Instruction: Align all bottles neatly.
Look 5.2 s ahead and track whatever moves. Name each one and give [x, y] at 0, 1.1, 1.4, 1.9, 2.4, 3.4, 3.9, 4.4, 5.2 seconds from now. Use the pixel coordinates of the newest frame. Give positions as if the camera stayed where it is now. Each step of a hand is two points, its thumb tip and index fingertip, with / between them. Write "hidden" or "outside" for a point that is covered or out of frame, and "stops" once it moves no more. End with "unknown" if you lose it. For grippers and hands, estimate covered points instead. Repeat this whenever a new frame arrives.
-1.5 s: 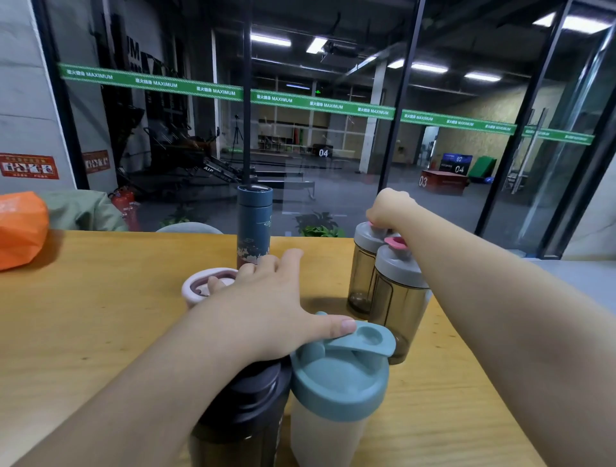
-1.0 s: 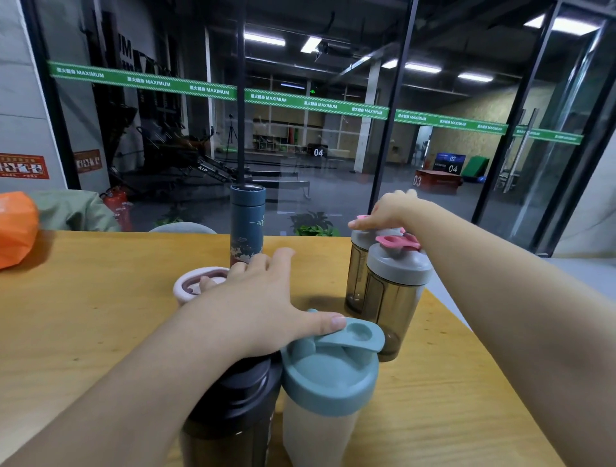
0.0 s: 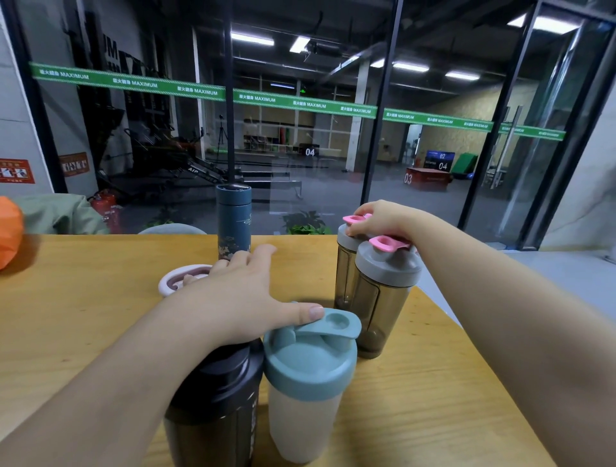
dark blue patterned thermos: [234, 227] [234, 227] [234, 227] [234, 227] [234, 227] [246, 241] [296, 205] [332, 204] [336, 232]
translucent shaker with teal lid: [308, 387] [308, 387] [308, 387] [308, 387] [308, 387] [308, 387] [308, 387] [308, 387] [306, 357]
smoky shaker with gray lid and pink cap: [379, 299] [377, 298] [381, 300] [391, 307] stops
left hand: [324, 311]/[276, 245] [322, 310]/[275, 243] [323, 308]/[276, 244] [320, 305]/[275, 245] [280, 231]/[240, 206] [271, 203]/[246, 182] [319, 172]/[302, 134] [326, 293]/[329, 275] [298, 301]/[342, 299]
right hand: [345, 229]/[349, 220] [356, 236]/[364, 219] [364, 282]/[369, 238] [364, 271]/[374, 226] [361, 221]/[351, 218] [347, 220]/[348, 209] [281, 197]/[297, 158] [327, 197]/[342, 166] [334, 216]/[350, 186]

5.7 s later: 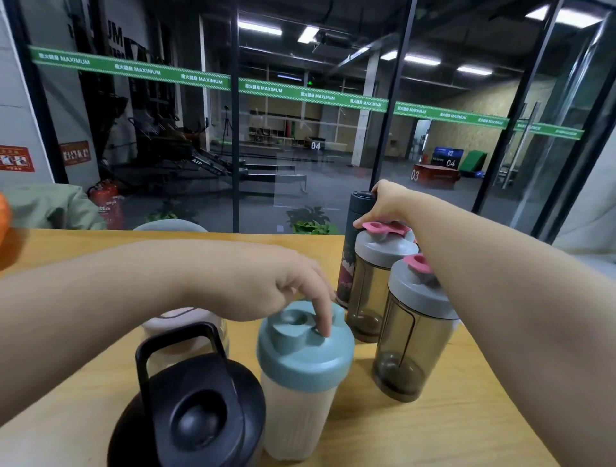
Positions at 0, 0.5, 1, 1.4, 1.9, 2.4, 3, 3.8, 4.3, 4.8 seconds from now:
translucent shaker with teal lid: [301, 382] [295, 369] [312, 352] [312, 351] [318, 346] stops
small clear bottle with pale pink lid: [183, 342] [183, 342] [183, 342] [183, 342] [183, 342] [171, 339] [214, 328] [223, 320] [246, 306] [276, 299]
left hand: [294, 294]/[332, 338] [323, 329]/[332, 288] [339, 297]/[337, 266] [339, 300]/[335, 268] [329, 267]/[315, 244] [243, 313]/[192, 299] [215, 314]/[247, 288] [252, 281]/[211, 284] [265, 278]/[260, 243] [290, 270]/[296, 235]
right hand: [350, 225]/[372, 200] [364, 229]/[375, 212] [359, 215]/[373, 210] [352, 199]/[374, 180] [352, 214]/[370, 202] [351, 217]/[370, 205] [355, 215]/[370, 205] [367, 223]/[370, 239] [368, 228]/[369, 240] [365, 213]/[369, 205]

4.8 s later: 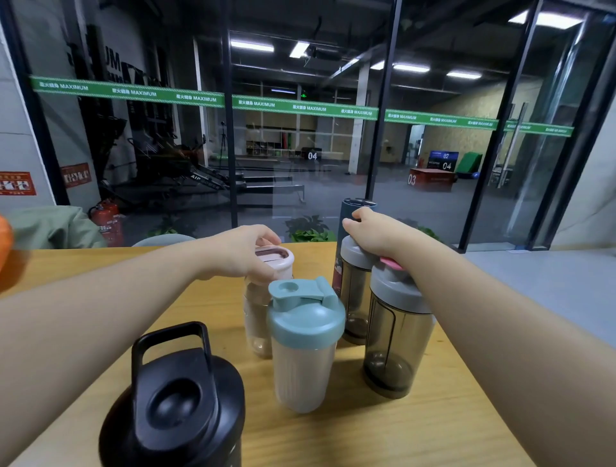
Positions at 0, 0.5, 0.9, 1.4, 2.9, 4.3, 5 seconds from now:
small clear bottle with pale pink lid: [264, 303] [290, 275] [304, 270] stops
black shaker with carry handle: [175, 426] [175, 426] [175, 426] [175, 426] [168, 391] [280, 250] [286, 251]
left hand: [277, 275]/[283, 242] [294, 276]/[305, 242] [309, 279]/[318, 233] [271, 263]/[250, 257] [206, 305]/[183, 261] [300, 218]/[289, 203] [313, 228]/[300, 212]
right hand: [348, 218]/[353, 211] [350, 219]/[351, 221] [348, 221]/[352, 220] [346, 207]/[349, 213] [364, 214]/[357, 226] [356, 234]/[352, 231] [356, 238]/[350, 231]

